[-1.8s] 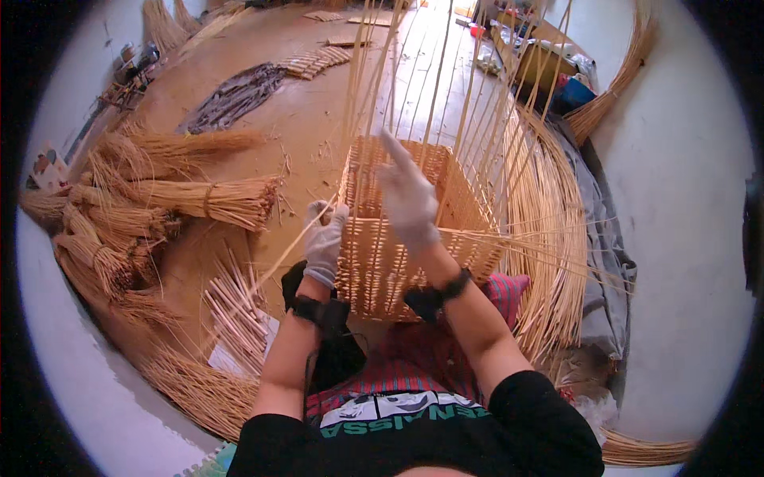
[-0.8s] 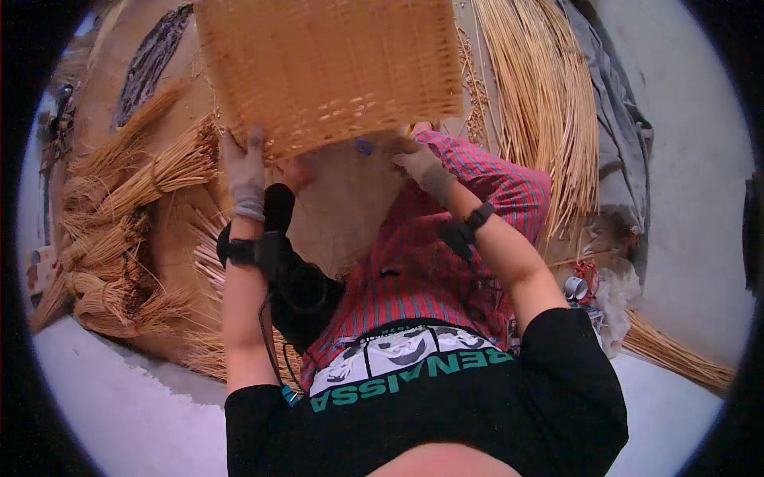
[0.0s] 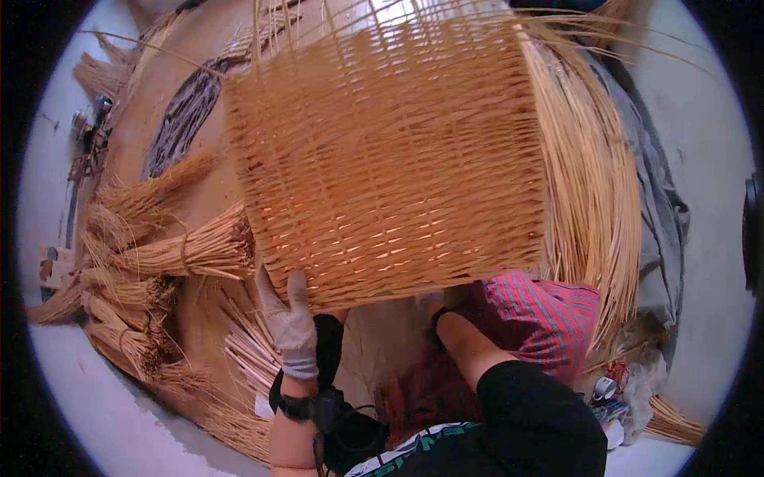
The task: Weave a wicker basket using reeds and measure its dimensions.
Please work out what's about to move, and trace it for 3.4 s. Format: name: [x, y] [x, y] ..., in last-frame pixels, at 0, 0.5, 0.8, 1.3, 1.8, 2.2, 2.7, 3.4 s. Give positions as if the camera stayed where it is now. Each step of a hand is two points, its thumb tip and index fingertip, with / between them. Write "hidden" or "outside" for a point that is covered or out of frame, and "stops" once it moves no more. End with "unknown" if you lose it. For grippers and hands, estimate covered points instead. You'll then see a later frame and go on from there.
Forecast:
rectangular wicker basket: [392, 167] [382, 177] [409, 229] stops
blue tape measure: [396, 319] [383, 342] [459, 401] [436, 373] [398, 298] [398, 290] [405, 268] [437, 338]
red-handled pruning shears: hidden hidden hidden hidden hidden [509, 345] [515, 355] [531, 385]
left hand: [293, 273]/[270, 256] [294, 298]/[248, 290] [474, 414]/[488, 384] [449, 376]/[447, 371] [396, 267]/[410, 277] [396, 254]/[414, 261] [392, 231]/[417, 243] [434, 318]/[440, 309]
right hand: [420, 297]/[423, 285] [381, 357]/[377, 339] [444, 413]/[439, 384] [568, 326]/[569, 315] [518, 358]/[534, 345] [517, 353]/[521, 351] [524, 346]/[528, 344] [527, 396]/[558, 349]

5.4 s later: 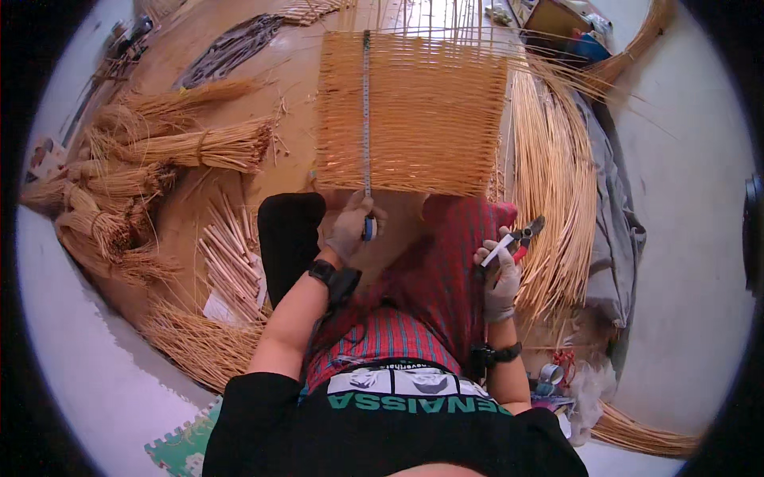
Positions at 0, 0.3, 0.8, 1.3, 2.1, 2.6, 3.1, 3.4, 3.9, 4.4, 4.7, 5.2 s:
rectangular wicker basket: [409, 116] [409, 116] [409, 168] [408, 170] [409, 169] [410, 169] [413, 169] [410, 165] [403, 165] stops
blue tape measure: [370, 227] [366, 232] hidden hidden hidden hidden [357, 270] hidden hidden hidden hidden hidden
red-handled pruning shears: [523, 240] [528, 244] [546, 259] [436, 246] [382, 201] [392, 236] [412, 234] [417, 223] [424, 206] [420, 214] [424, 210] [441, 212]
slim white and black knife: [497, 249] [500, 253] [516, 266] hidden hidden hidden hidden hidden hidden hidden hidden hidden
left hand: [368, 198]/[376, 197] [369, 199]/[373, 201] [329, 151]/[315, 132] [320, 160]/[325, 152] [343, 158]/[324, 157] [349, 159]/[351, 149] [360, 180]/[376, 153] [463, 209]/[477, 188] [494, 201]/[508, 182] [499, 219]/[503, 213] [507, 223]/[515, 213] [516, 226]/[519, 219]
right hand: [504, 248]/[505, 230] [508, 249]/[511, 234] [521, 263]/[533, 250] [424, 272]/[439, 240] [366, 226]/[378, 211] [379, 262]/[388, 248] [399, 255]/[413, 234] [399, 242]/[401, 213] [420, 244]/[425, 222] [416, 250]/[420, 232] [420, 247]/[422, 231] [431, 241]/[433, 229]

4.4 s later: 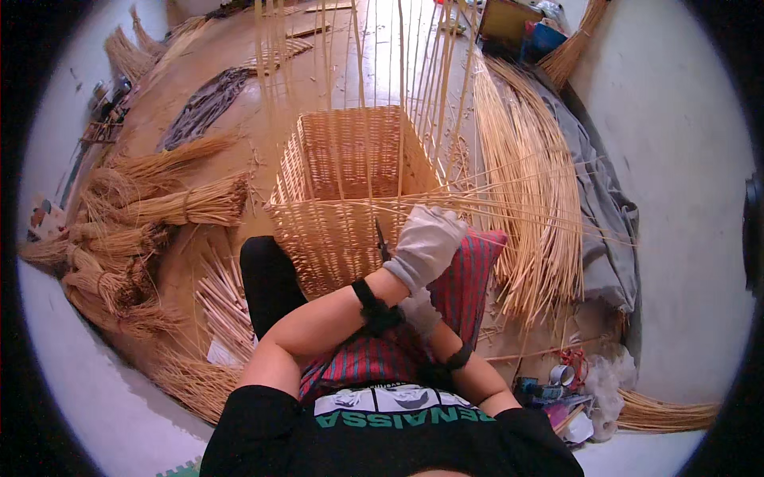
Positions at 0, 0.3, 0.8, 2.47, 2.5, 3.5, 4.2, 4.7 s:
red-handled pruning shears: [383, 243] [387, 238] [405, 238] [501, 259] [500, 260] [504, 261] [513, 265] [511, 266]
left hand: [448, 236]/[453, 229] [458, 238]/[464, 226] [471, 239]/[474, 231] [188, 329]/[190, 330] [192, 332]/[193, 335] [236, 234]/[235, 233] [324, 199]/[322, 194] [356, 205]/[354, 199]
right hand: [382, 278]/[386, 260] [386, 275]/[389, 259] [396, 268]/[399, 256] [481, 269]/[478, 264] [483, 269]/[479, 263] [487, 269]/[482, 264] [497, 267]/[489, 260] [499, 269]/[489, 261]

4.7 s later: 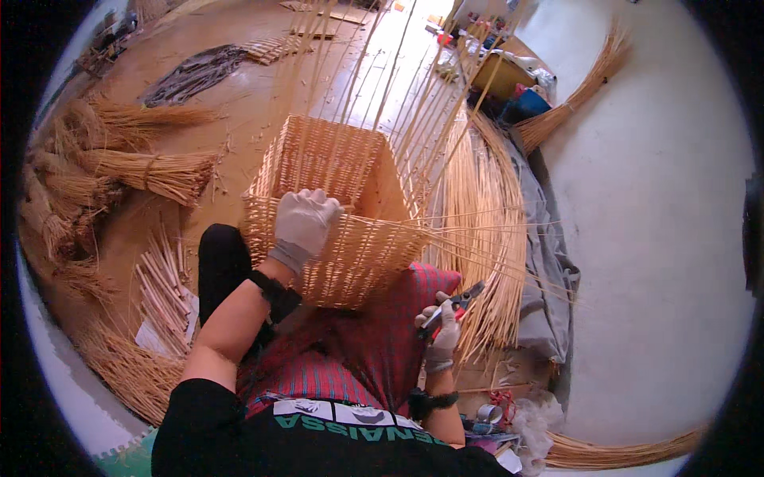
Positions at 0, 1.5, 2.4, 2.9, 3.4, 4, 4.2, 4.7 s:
rectangular wicker basket: [332, 215] [339, 211] [341, 179] [334, 189] [343, 157] stops
blue tape measure: hidden hidden [279, 323] [279, 323] [293, 308] [308, 291] [312, 286] [356, 281]
left hand: [333, 216]/[331, 210] [375, 222]/[386, 207] [349, 164]/[377, 143] [312, 196]/[327, 169] [272, 327]/[266, 329] [289, 319]/[281, 322] [320, 297]/[310, 286] [357, 296]/[362, 277]
right hand: [451, 305]/[442, 296] [453, 306]/[441, 298] [459, 314]/[448, 303] [411, 327]/[407, 333] [397, 363]/[405, 366] [406, 316]/[409, 312] [421, 257]/[426, 247] [355, 285]/[366, 256]

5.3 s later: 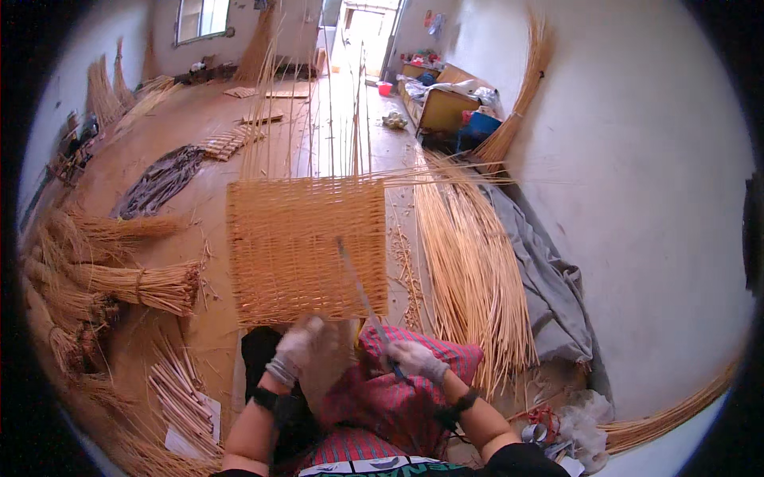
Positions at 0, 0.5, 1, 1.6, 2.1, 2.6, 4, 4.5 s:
rectangular wicker basket: [308, 250] [308, 250] [308, 250] [308, 250] [308, 250] [308, 250] [306, 297] [304, 299]
blue tape measure: [400, 371] [370, 340] [356, 350] [358, 355] [347, 361] [342, 358] [415, 369] [397, 290]
left hand: [316, 324]/[322, 320] [354, 346]/[354, 327] [334, 343]/[339, 331] [322, 331]/[322, 315] [319, 330]/[319, 320] [326, 334]/[326, 329] [317, 376]/[317, 362] [228, 299]/[231, 304]
right hand: [388, 349]/[387, 360] [364, 322]/[371, 318] [357, 328]/[359, 334] [354, 333]/[357, 338] [342, 337]/[343, 340] [339, 336]/[342, 343] [402, 367]/[399, 373] [391, 296]/[391, 293]

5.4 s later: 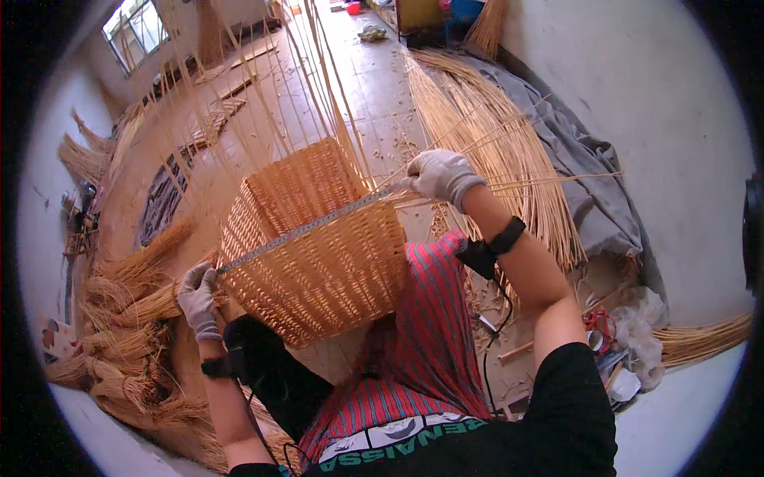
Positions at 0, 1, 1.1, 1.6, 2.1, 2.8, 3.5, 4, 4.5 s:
red-handled pruning shears: hidden [464, 321] [464, 321] [474, 325] [477, 263] [426, 275] [391, 179] [410, 177] [494, 204]
left hand: [211, 268]/[207, 263] [244, 292]/[219, 283] [239, 301]/[215, 293] [348, 234]/[348, 218] [387, 286]/[396, 279] [375, 218]/[377, 204] [448, 183]/[449, 181] [470, 192]/[469, 193] [425, 216]/[426, 202]
right hand: [406, 184]/[415, 177] [471, 354]/[482, 346] [466, 346]/[484, 329] [470, 335]/[482, 325] [473, 275]/[490, 249] [435, 280]/[427, 256] [406, 158]/[405, 151] [432, 160]/[422, 147] [478, 211]/[475, 199]

